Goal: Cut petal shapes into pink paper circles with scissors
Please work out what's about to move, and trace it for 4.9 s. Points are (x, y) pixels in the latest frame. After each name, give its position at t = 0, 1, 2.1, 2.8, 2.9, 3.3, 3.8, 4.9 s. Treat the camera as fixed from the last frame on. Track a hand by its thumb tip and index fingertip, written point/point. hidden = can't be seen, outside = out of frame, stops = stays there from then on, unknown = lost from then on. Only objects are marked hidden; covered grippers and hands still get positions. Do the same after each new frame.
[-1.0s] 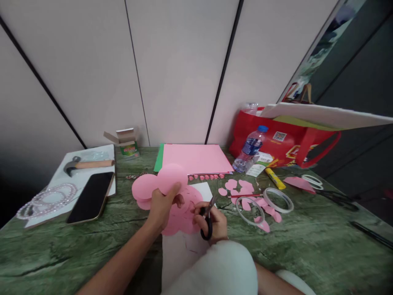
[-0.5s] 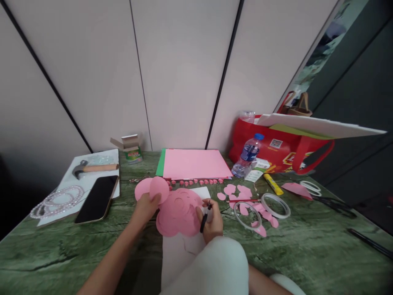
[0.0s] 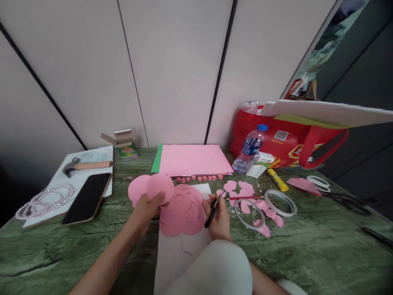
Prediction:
pink paper circle: (160, 189) (177, 197) (175, 202) (176, 202) (177, 202) stops
black-handled scissors: (213, 209) (194, 231) (198, 231) (198, 229) stops
left hand: (166, 194)/(168, 194) (186, 204)/(184, 223) (188, 209)/(186, 208) (190, 210)/(187, 208) (190, 210)/(187, 206) (190, 211)/(188, 207) (190, 210)/(185, 216) (191, 212)/(188, 223)
right hand: (205, 202)/(209, 198) (178, 248)/(183, 227) (183, 243)/(189, 227) (182, 243)/(189, 225) (183, 241)/(190, 222) (185, 243)/(191, 222) (182, 240)/(191, 223) (184, 238)/(191, 221)

